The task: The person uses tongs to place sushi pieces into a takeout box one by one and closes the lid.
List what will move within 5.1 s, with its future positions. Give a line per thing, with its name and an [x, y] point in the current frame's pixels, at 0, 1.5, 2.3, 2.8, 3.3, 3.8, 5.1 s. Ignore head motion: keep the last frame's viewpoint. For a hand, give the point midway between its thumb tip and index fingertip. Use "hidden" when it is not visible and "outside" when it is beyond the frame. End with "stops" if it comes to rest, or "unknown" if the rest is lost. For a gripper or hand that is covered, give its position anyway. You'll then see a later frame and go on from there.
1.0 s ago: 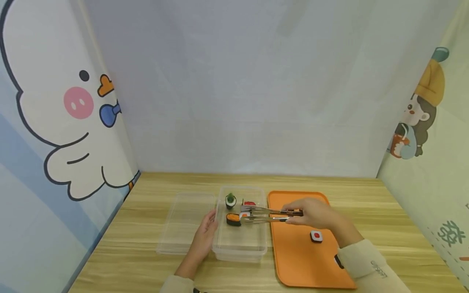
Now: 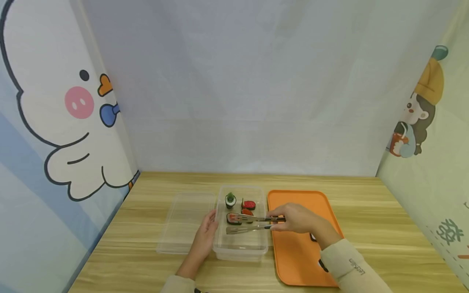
metal tongs: [259, 223] [325, 219] [346, 234] [344, 235] [340, 230] [328, 221] [267, 224]
square sushi roll with red center: [313, 238] [313, 238] [313, 238] [317, 234] [313, 227] [300, 218] [240, 225]
right hand: [263, 219] [327, 218] [349, 233] [345, 234] [341, 228] [331, 219] [272, 220]

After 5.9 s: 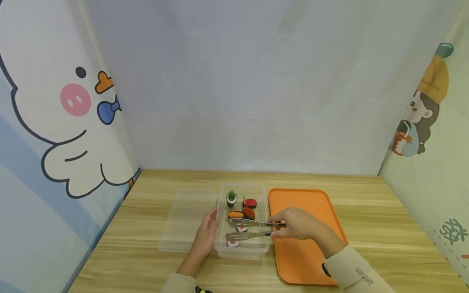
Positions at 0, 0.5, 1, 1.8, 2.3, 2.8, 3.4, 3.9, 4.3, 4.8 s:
metal tongs: [260, 230] [267, 223] [291, 211] [332, 201] [358, 209] [365, 215] [361, 218] [361, 220] [360, 221] [363, 223]
right hand: [264, 224] [270, 220] [291, 211] [325, 200] [348, 205] [356, 211] [352, 214] [349, 220] [352, 213] [321, 186]

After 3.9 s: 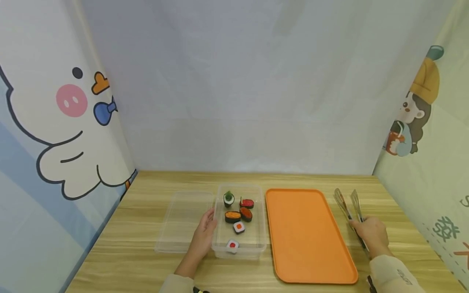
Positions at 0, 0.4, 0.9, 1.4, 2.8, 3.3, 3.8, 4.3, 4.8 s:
clear plastic lid: [185, 221] [185, 221] [185, 221] [185, 221] [185, 221] [187, 221] [187, 220] [182, 219] [173, 208]
left hand: [213, 209] [213, 209] [204, 204] [180, 204] [165, 213] [166, 215] [164, 216] [162, 216] [152, 210]
right hand: [345, 219] [348, 212] [317, 186] [247, 190] [197, 211] [199, 216] [200, 218] [196, 217] [190, 208]

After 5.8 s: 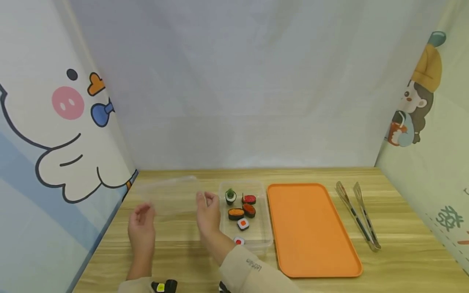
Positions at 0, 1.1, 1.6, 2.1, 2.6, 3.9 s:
clear plastic lid: [170, 196] [181, 199] [195, 196] [203, 195] [226, 198] [243, 213]
left hand: [154, 202] [154, 199] [166, 196] [173, 199] [201, 200] [225, 215]
right hand: [201, 189] [213, 185] [223, 181] [228, 181] [246, 190] [259, 213]

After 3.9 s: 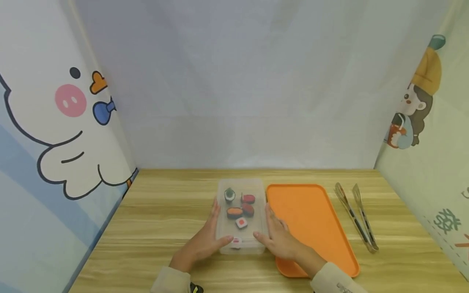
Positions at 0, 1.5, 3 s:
left hand: [224, 214] [225, 216] [230, 185]
right hand: [257, 213] [251, 213] [243, 184]

